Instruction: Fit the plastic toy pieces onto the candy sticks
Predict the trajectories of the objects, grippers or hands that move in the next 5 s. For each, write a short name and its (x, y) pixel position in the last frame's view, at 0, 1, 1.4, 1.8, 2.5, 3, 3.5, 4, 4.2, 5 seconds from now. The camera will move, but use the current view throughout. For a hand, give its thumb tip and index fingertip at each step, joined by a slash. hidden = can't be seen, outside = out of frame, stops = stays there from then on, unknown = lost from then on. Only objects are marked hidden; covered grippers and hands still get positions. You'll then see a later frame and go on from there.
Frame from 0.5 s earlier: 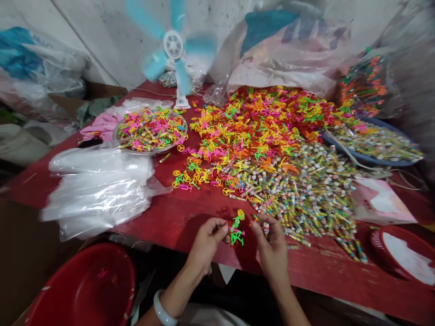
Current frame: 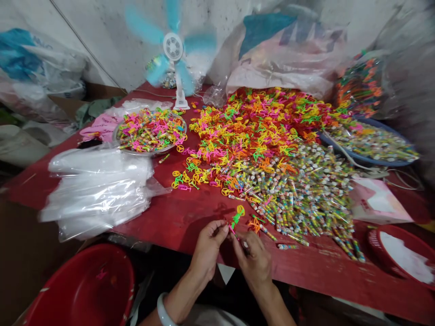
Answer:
green toy bicycle with yellow wheels on a candy stick: (238, 216) (242, 226) (244, 225) (240, 224) (239, 230) (236, 234) (236, 233) (239, 228) (240, 226) (234, 220)
left hand: (234, 227)/(231, 225) (239, 239)/(235, 224) (233, 236)/(234, 219) (228, 228)/(233, 217) (231, 232)/(235, 218) (233, 235)/(236, 222) (231, 234)/(233, 223) (229, 230)/(233, 222) (233, 233)/(234, 226) (231, 234)/(232, 231)
right hand: (236, 237)/(231, 235) (239, 224)/(239, 221) (241, 224)/(241, 221) (241, 224)/(238, 222) (246, 231)/(236, 227) (240, 235)/(230, 230) (238, 233)/(230, 229) (243, 229)/(233, 226) (248, 228)/(236, 222) (240, 224)/(240, 231)

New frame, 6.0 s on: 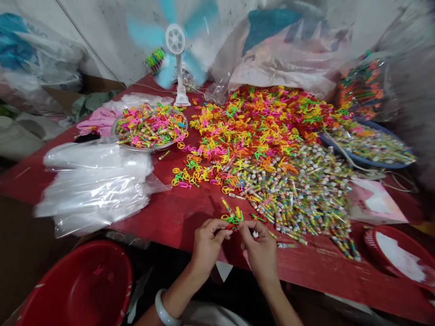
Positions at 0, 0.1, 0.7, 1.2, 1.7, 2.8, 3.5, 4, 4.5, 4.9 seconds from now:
wrapped candy stick: (255, 234) (256, 234) (247, 234) (250, 232) (249, 230) hidden hidden hidden hidden (244, 222)
left hand: (228, 231)/(231, 227) (227, 231)/(231, 228) (221, 227)/(228, 227) (225, 229)/(227, 228) (225, 226)/(226, 223) (221, 228)/(225, 218) (221, 226)/(225, 216) (222, 225)/(228, 219) (220, 223)/(226, 218) (218, 222)/(225, 215)
right hand: (240, 221)/(240, 229) (240, 221)/(241, 229) (236, 223)/(235, 225) (234, 222)/(237, 230) (235, 220)/(238, 225) (233, 220)/(238, 228) (233, 219)/(236, 226) (235, 218)/(236, 223) (234, 215)/(237, 223) (232, 213)/(235, 218)

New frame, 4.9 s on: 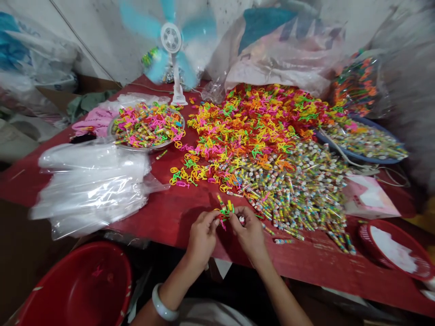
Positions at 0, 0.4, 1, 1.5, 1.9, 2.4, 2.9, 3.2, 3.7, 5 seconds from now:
green toy bicycle with yellow wheels on a candy stick: (226, 209) (224, 207) (224, 208) (225, 216) (224, 216) (226, 217) (226, 214) (229, 214) (224, 205) (237, 220)
green toy bicycle with pink wheels: (222, 222) (222, 219) (223, 220) (224, 233) (221, 233) (218, 228) (221, 224) (223, 222) (225, 221) (225, 219)
wrapped candy stick: (241, 219) (238, 218) (243, 215) hidden hidden hidden hidden (246, 230) (247, 227) hidden
left hand: (216, 220)/(222, 213) (212, 217)/(221, 210) (214, 218)/(221, 214) (218, 222)/(225, 219) (216, 224)/(224, 220) (213, 220)/(224, 216) (213, 223)/(223, 220) (215, 226)/(222, 219) (218, 211)/(219, 213) (222, 228)/(228, 213)
right hand: (229, 211)/(232, 216) (227, 211)/(229, 215) (227, 209)/(230, 213) (227, 214)/(230, 221) (226, 215)/(228, 219) (228, 219)/(230, 223) (232, 219)/(233, 222) stops

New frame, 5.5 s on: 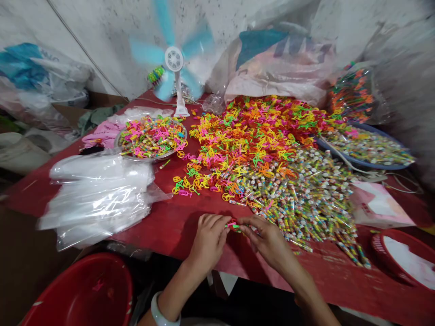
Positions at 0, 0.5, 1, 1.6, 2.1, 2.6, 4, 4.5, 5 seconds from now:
green toy bicycle with yellow wheels on a candy stick: (238, 228) (235, 233) (236, 238) (229, 237) (229, 237) (228, 235) (232, 239) (234, 240) (234, 244)
green toy bicycle with pink wheels: (230, 225) (224, 226) (222, 233) (214, 225) (210, 226) (212, 225) (221, 237) stops
left hand: (226, 228)/(233, 219) (229, 229)/(232, 223) (231, 235)/(233, 223) (224, 228)/(225, 224) (223, 222)/(222, 228) (223, 223)/(220, 229) (219, 239)/(225, 236) (223, 242)/(229, 236) (225, 235)/(227, 235)
right hand: (239, 226)/(235, 226) (239, 231)/(236, 232) (240, 236)/(234, 235) (233, 233)/(234, 245) (230, 229)/(240, 237) (232, 228)/(237, 241) (239, 250)/(230, 247) (245, 250)/(232, 242) (242, 250)/(233, 246)

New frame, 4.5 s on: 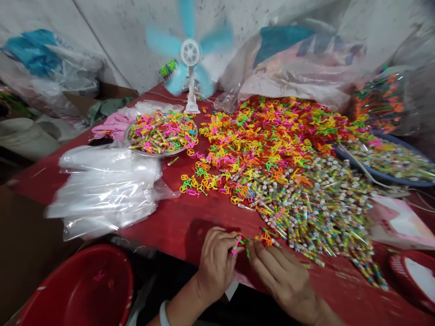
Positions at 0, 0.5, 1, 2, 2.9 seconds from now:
green toy bicycle with yellow wheels on a candy stick: (247, 248) (246, 252) (248, 245) (250, 232) (246, 238)
green toy bicycle with pink wheels: (237, 244) (235, 241) (232, 233) (216, 218) (209, 216)
left hand: (235, 249)/(241, 244) (236, 242)/(238, 242) (233, 233)/(233, 235) (219, 220)/(219, 209) (247, 243)/(241, 241)
right hand: (260, 261)/(244, 250) (257, 261)/(245, 254) (247, 251)/(240, 248) (255, 229)/(253, 234) (248, 253)/(249, 266)

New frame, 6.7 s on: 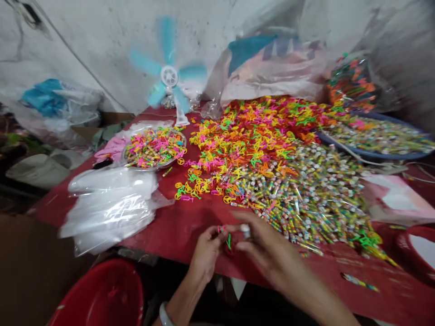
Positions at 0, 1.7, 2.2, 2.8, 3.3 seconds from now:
green toy bicycle with pink wheels: (226, 238) hidden hidden (241, 280) (268, 278)
wrapped candy stick: (238, 229) hidden hidden (259, 285) (278, 284)

